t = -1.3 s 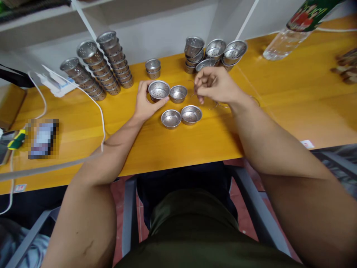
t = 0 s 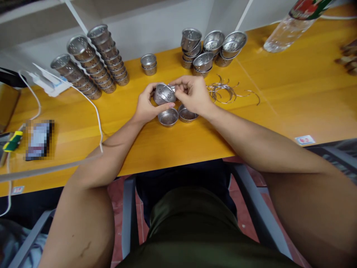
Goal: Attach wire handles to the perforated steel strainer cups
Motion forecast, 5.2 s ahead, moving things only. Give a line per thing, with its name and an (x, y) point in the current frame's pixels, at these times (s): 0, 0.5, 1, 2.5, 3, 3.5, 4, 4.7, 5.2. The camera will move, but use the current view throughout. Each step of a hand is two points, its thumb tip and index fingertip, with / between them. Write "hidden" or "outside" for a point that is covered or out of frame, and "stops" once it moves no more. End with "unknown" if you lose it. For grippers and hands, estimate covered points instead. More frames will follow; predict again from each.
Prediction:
perforated steel strainer cup: (165, 95) (164, 98) (161, 99) (161, 98) (160, 100) (160, 99) (157, 96) stops
curved wire handle: (172, 89) (169, 92) (168, 99) (168, 94) (166, 99) (166, 96) (163, 95) stops
right hand: (167, 89)/(166, 87) (165, 94)/(166, 95) (169, 107)/(172, 102) (167, 102)/(162, 97) (167, 103)/(165, 102) (167, 101)/(166, 98) (167, 104)/(165, 95) (171, 107)/(163, 93) (167, 105)/(165, 101)

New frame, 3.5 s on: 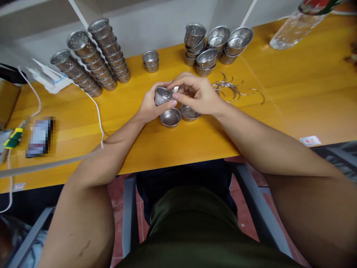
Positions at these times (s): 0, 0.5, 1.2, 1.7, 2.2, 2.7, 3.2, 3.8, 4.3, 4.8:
perforated steel strainer cup: (163, 96) (160, 93) (162, 94) (161, 92) (189, 65) stops
perforated steel strainer cup: (176, 90) (176, 90) (176, 90) (176, 90) (179, 88) (169, 93) (161, 88) (163, 87) (170, 90) (171, 91)
curved wire handle: hidden hidden hidden hidden hidden hidden (197, 86) (198, 74) (177, 79) (176, 82)
left hand: (172, 108)/(170, 85) (171, 104)/(166, 81) (170, 104)/(165, 81) (171, 101)/(165, 77) (170, 99)/(175, 91) (171, 104)/(165, 95) (169, 100)/(158, 79) (171, 100)/(160, 78) (174, 104)/(167, 81) (172, 106)/(168, 84)
right hand: (170, 99)/(168, 95) (169, 102)/(167, 93) (173, 105)/(165, 90) (169, 103)/(167, 99) (192, 75)/(186, 75) (178, 86)/(181, 81) (205, 88)/(204, 88) (191, 83)/(191, 74) (173, 82)/(173, 83) (171, 82)/(169, 83)

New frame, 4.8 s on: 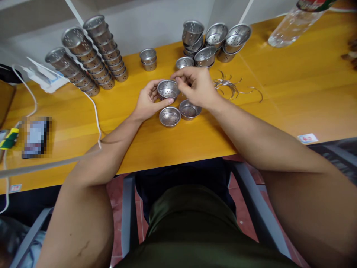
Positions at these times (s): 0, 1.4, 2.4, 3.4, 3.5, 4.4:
perforated steel strainer cup: (168, 90) (168, 92) (163, 91) (162, 91) (161, 89) (188, 54)
curved wire handle: (173, 80) (171, 85) (169, 88) (168, 87) (167, 85) hidden
left hand: (170, 105)/(165, 83) (175, 108)/(171, 88) (172, 104)/(168, 86) (171, 104)/(168, 86) (170, 101)/(166, 85) (162, 92)/(160, 77)
right hand: (168, 80)/(166, 82) (163, 82)/(167, 84) (163, 93)/(174, 89) (166, 94)/(172, 88) (166, 92)/(170, 85) (190, 63)/(186, 64)

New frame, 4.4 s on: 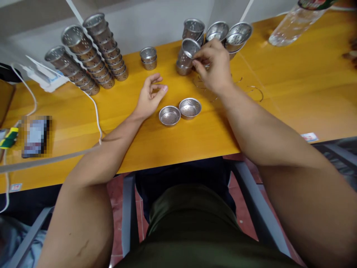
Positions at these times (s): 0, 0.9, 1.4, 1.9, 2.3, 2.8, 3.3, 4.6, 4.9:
perforated steel strainer cup: (170, 115) (170, 115) (170, 115) (166, 98) (166, 93) (164, 87) (165, 87) (171, 94) (169, 93)
curved wire handle: hidden hidden hidden hidden hidden (197, 76) (197, 73) (177, 83) (177, 83)
left hand: (163, 91)/(160, 76) (166, 92)/(164, 81) (173, 121)/(178, 101) (175, 112)/(168, 85) (175, 106)/(164, 81) (169, 102)/(160, 78) (166, 103)/(165, 80) (173, 112)/(173, 87) (172, 111)/(171, 86)
right hand: (190, 62)/(187, 62) (187, 74)/(184, 63) (204, 67)/(194, 69) (200, 92)/(203, 89) unknown

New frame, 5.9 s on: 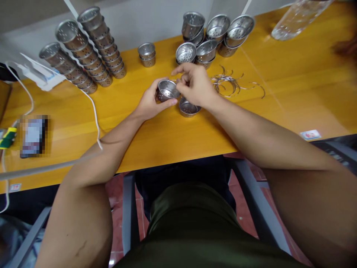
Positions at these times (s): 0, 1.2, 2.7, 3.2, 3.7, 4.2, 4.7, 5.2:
perforated steel strainer cup: (168, 91) (163, 90) (159, 86) (162, 87) (239, 58) stops
perforated steel strainer cup: (147, 51) (147, 51) (147, 51) (147, 51) (147, 51) (147, 51) (147, 51) (145, 74)
perforated steel strainer cup: (148, 62) (148, 62) (148, 62) (148, 62) (148, 62) (148, 62) (148, 62) (148, 84)
curved wire handle: (175, 83) (167, 92) (164, 82) (167, 84) hidden hidden hidden hidden
left hand: (173, 109)/(169, 81) (172, 103)/(166, 82) (170, 96)/(160, 79) (169, 102)/(163, 77) (168, 96)/(164, 80) (169, 99)/(165, 83) (164, 91)/(159, 78) (161, 87)/(145, 70)
right hand: (165, 88)/(172, 82) (160, 98)/(172, 91) (168, 85)/(166, 80) (167, 101)/(164, 94) (246, 58)/(245, 60) (240, 70)/(249, 56) (160, 64)/(152, 50) (154, 81)/(154, 79)

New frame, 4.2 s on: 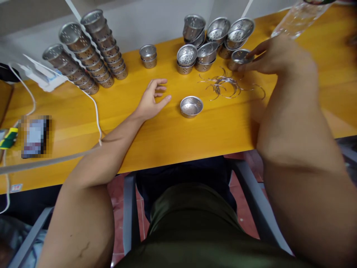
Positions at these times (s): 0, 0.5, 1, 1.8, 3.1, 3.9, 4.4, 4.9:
perforated steel strainer cup: (148, 53) (148, 53) (147, 75) (154, 64) (166, 75) stops
perforated steel strainer cup: (150, 63) (150, 63) (150, 85) (158, 88) (156, 81) (162, 89) (166, 91) (165, 91)
curved wire handle: hidden hidden hidden hidden (212, 84) (173, 80) stops
left hand: (170, 100)/(166, 84) (165, 92)/(160, 79) (162, 88)/(146, 71) (169, 88)/(159, 77) (165, 93)/(151, 68) (175, 102)/(163, 78) (179, 105)/(167, 81) (177, 108)/(167, 79)
right hand: (241, 72)/(250, 58) (161, 65)/(153, 52) (155, 82)/(155, 80) (162, 66)/(165, 71) (217, 84)/(213, 86) (162, 87)/(167, 84) (164, 83)/(167, 81) (164, 84)/(167, 83)

